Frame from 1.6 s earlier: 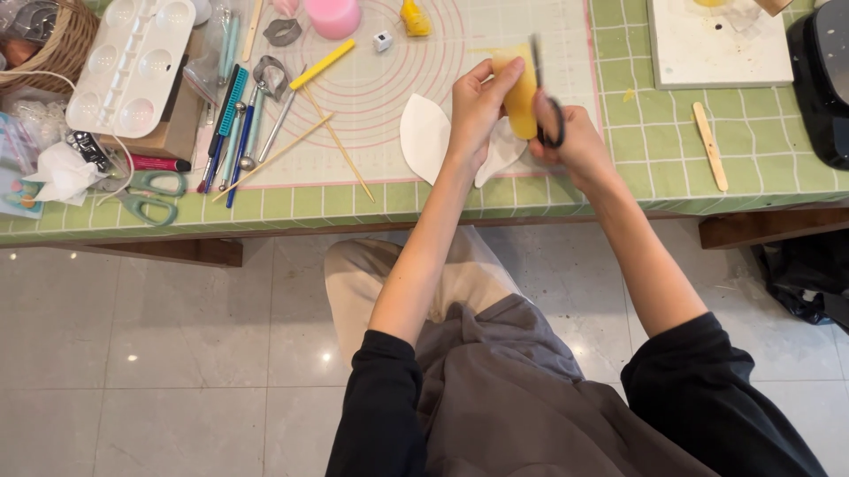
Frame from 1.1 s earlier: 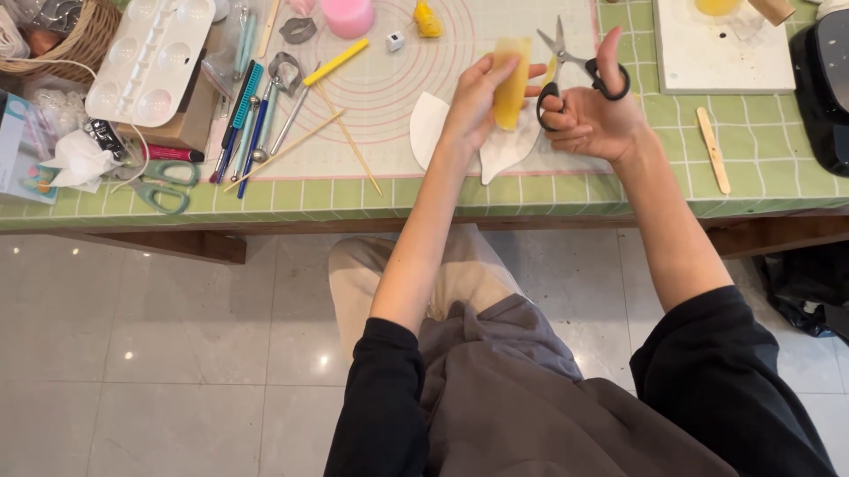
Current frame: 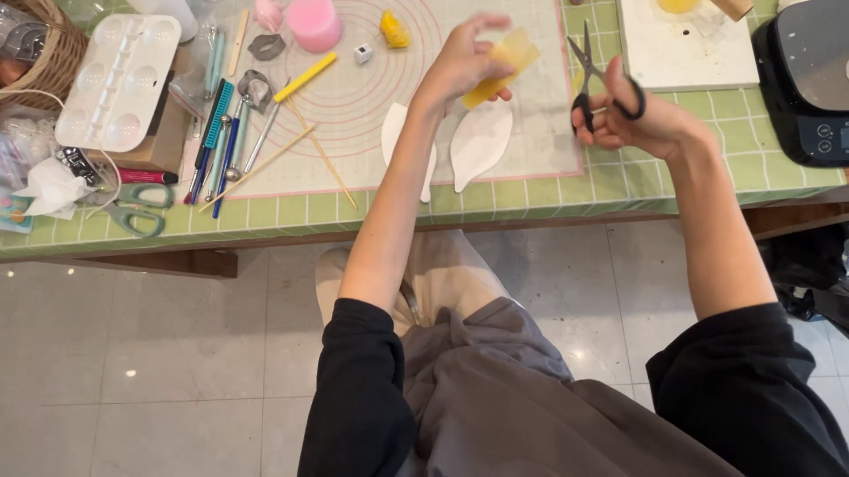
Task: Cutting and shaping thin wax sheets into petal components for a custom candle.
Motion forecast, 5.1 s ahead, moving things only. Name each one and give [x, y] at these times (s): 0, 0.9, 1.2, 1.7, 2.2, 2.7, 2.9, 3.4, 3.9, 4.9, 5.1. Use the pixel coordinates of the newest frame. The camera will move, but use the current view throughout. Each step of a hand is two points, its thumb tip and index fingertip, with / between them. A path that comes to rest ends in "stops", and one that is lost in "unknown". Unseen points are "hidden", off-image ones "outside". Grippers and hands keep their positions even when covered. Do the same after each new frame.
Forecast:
black-handled scissors: [597, 82] [596, 93] [588, 101] [561, 125] stops
yellow wax sheet: [501, 66] [463, 89] stops
narrow yellow wax strip: [578, 80] [542, 105] [517, 87] [457, 139] [463, 185] [464, 200] [466, 203] [490, 209] [529, 236] [502, 237] [506, 225]
left hand: [506, 70]/[512, 30] [557, 77]/[563, 75] [516, 95]/[522, 87] [455, 150]/[457, 145] [464, 186]/[464, 183] [473, 195]/[466, 193] [477, 199]/[468, 196] [491, 215]/[485, 203] [518, 248]/[509, 236] [497, 243]/[486, 226] [493, 234]/[486, 223]
right hand: [616, 60]/[581, 129] [680, 74]/[586, 152] [587, 133]/[600, 120] [608, 83]/[616, 73] [493, 171]/[472, 183] [498, 189]/[485, 183] [495, 191]/[487, 182] [509, 196]/[507, 193] [537, 231]/[537, 215] [512, 230]/[516, 220] [509, 217]/[514, 207]

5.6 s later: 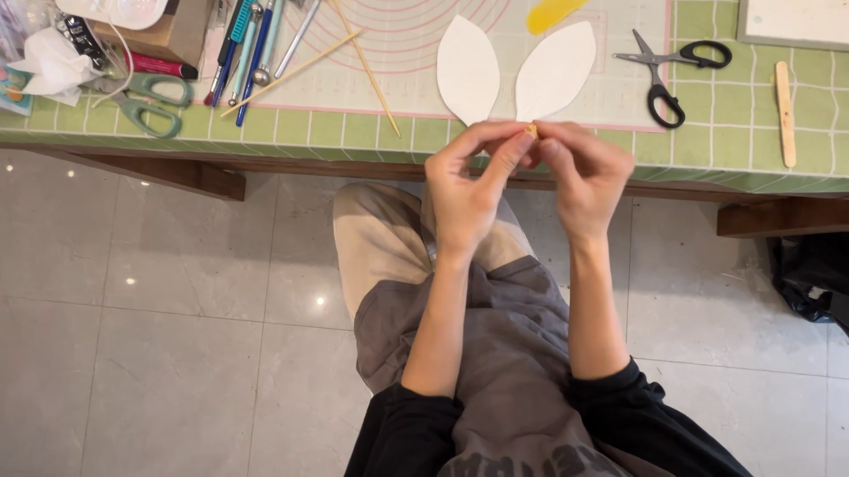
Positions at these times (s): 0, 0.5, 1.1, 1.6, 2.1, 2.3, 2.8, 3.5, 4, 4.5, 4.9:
yellow wax sheet: [553, 12] [553, 12] [553, 12] [553, 12] [553, 12] [553, 12] [553, 12] [553, 12] [553, 12] [553, 12] outside
narrow yellow wax strip: [529, 131] [539, 145] [578, 144] [585, 149] [598, 110] [651, 112] [778, 118] outside hidden hidden hidden
left hand: [528, 143]/[527, 124] [548, 148]/[551, 120] [565, 170]/[576, 139] [571, 172]/[580, 142] [581, 120]/[580, 90] [633, 123]/[642, 105] [820, 80]/[842, 62] outside [802, 64]/[822, 20] outside outside
right hand: [539, 140]/[541, 122] [555, 139]/[556, 129] [576, 139]/[569, 134] [583, 142]/[571, 137] [632, 120]/[633, 104] [662, 117]/[664, 103] [736, 144]/[735, 140] outside unknown

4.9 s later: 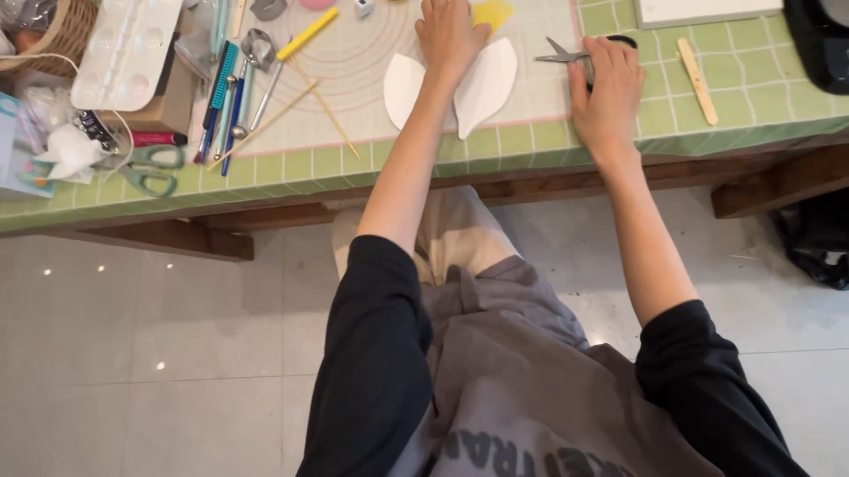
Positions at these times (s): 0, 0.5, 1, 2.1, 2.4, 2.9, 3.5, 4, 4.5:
black-handled scissors: [581, 57] [578, 72] [533, 65] [428, 215] [451, 168] [456, 154] [464, 153] [429, 200] [437, 197]
yellow wax sheet: [490, 15] [467, 9] [365, 124] [402, 170] [407, 175] [426, 162] [417, 150] [411, 150] [408, 148]
left hand: [483, 27]/[466, 12] [460, 0]/outside [370, 107]/[371, 96] [423, 161]/[417, 165] [427, 167]/[424, 171] [441, 153]/[436, 161] [437, 147]/[443, 146] [437, 146]/[439, 146] [429, 140]/[434, 138]
right hand: [577, 69]/[589, 45] [576, 103]/[610, 68] [576, 48]/[559, 65] [464, 221]/[486, 219] [467, 169]/[464, 149] [463, 149]/[463, 133] [496, 133]/[487, 162] [465, 197]/[480, 214] [459, 204]/[485, 205]

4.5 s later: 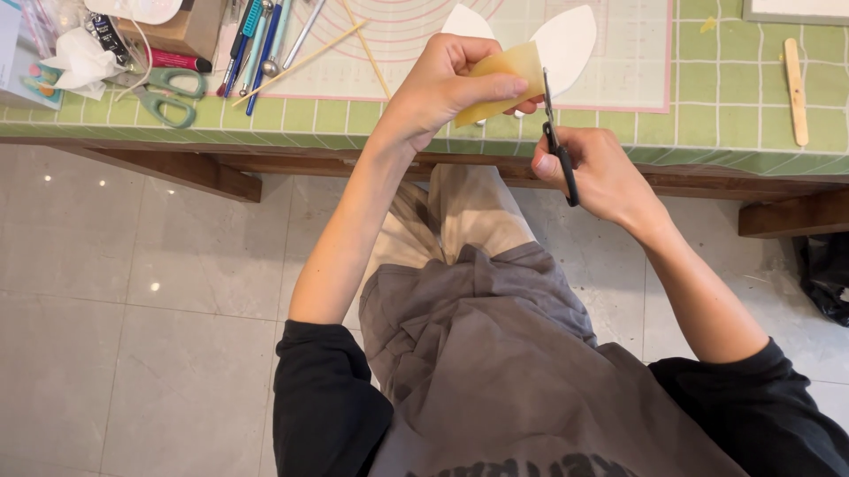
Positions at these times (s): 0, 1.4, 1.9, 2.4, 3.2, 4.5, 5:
black-handled scissors: [554, 135] hidden outside outside outside [790, 97] [791, 116]
yellow wax sheet: [503, 82] [486, 12] stops
crumpled white tissue: hidden outside outside outside outside [748, 62] [729, 41]
left hand: [519, 80]/[521, 80] [686, 13]/[685, 11] [731, 3]/outside outside outside [754, 87]/[728, 86] [728, 56]/[702, 61]

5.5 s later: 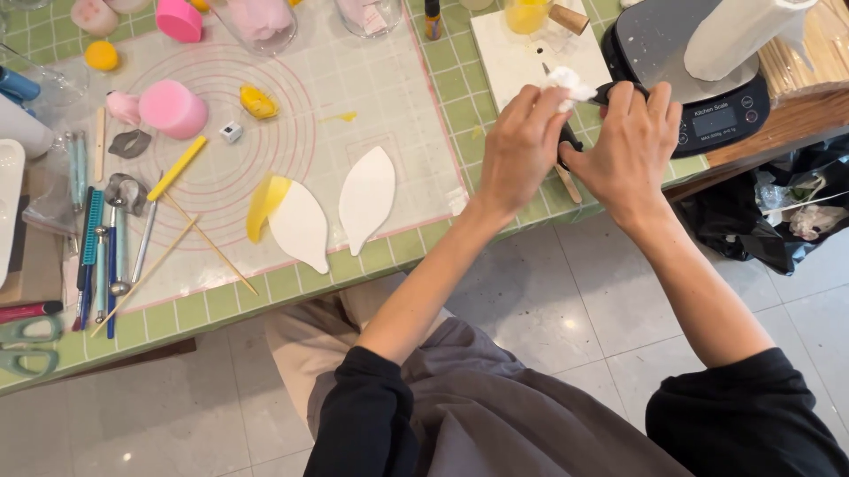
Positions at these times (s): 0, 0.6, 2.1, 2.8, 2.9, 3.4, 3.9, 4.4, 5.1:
black-handled scissors: [578, 109] [577, 107] [626, 105] [612, 128] [613, 131] [711, 110] [659, 80] [416, 166] [439, 197]
yellow wax sheet: [265, 207] [265, 207] [265, 207] [265, 207] [265, 207] [265, 207] [265, 207] [257, 238] [327, 396]
crumpled white tissue: [568, 85] [569, 102] [497, 39] [589, 79] [593, 83] [634, 86] [608, 117] stops
left hand: [564, 110]/[561, 90] [541, 123]/[559, 102] [504, 58]/[500, 51] [590, 101]/[590, 96] [595, 107]/[596, 101] [605, 126]/[631, 99] [475, 139]/[467, 120] [311, 191]/[285, 187] [403, 263]/[397, 249]
right hand: [576, 140]/[610, 119] [572, 142]/[611, 114] [682, 111]/[593, 152] [673, 119]/[566, 183] [669, 123]/[564, 188] [682, 129]/[668, 134] [624, 119]/[630, 119] [423, 183]/[417, 174] [420, 237]/[417, 210]

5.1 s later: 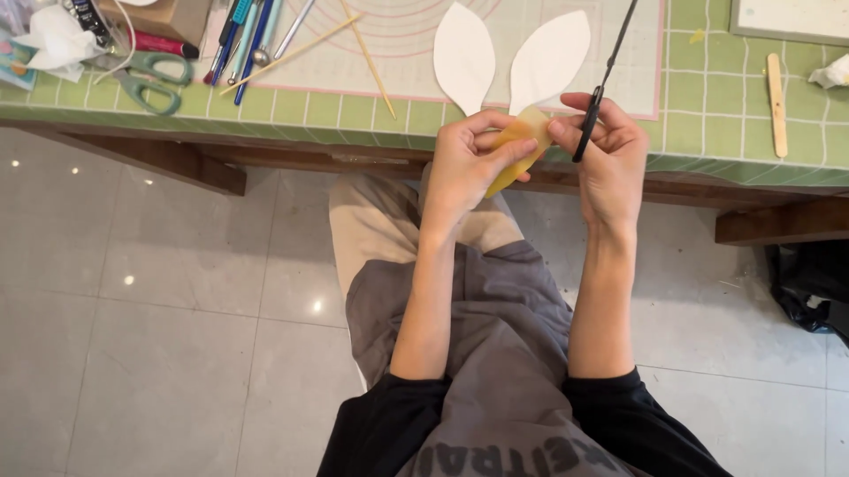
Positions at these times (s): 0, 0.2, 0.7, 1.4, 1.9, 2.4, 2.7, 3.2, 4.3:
black-handled scissors: [600, 93] [601, 101] [614, 111] [532, 202] [543, 211] [541, 206] stops
yellow wax sheet: [519, 147] [519, 157] [522, 156] [474, 161] [481, 170] stops
left hand: [530, 141]/[527, 128] [532, 149]/[530, 135] [526, 152]/[527, 141] [478, 151]/[479, 151] [491, 164]/[485, 167] stops
right hand: [554, 127]/[564, 99] [555, 136]/[567, 107] [588, 126]/[580, 111] [544, 242]/[518, 233] [552, 255]/[541, 230] [533, 254]/[551, 229] [530, 248]/[555, 229] stops

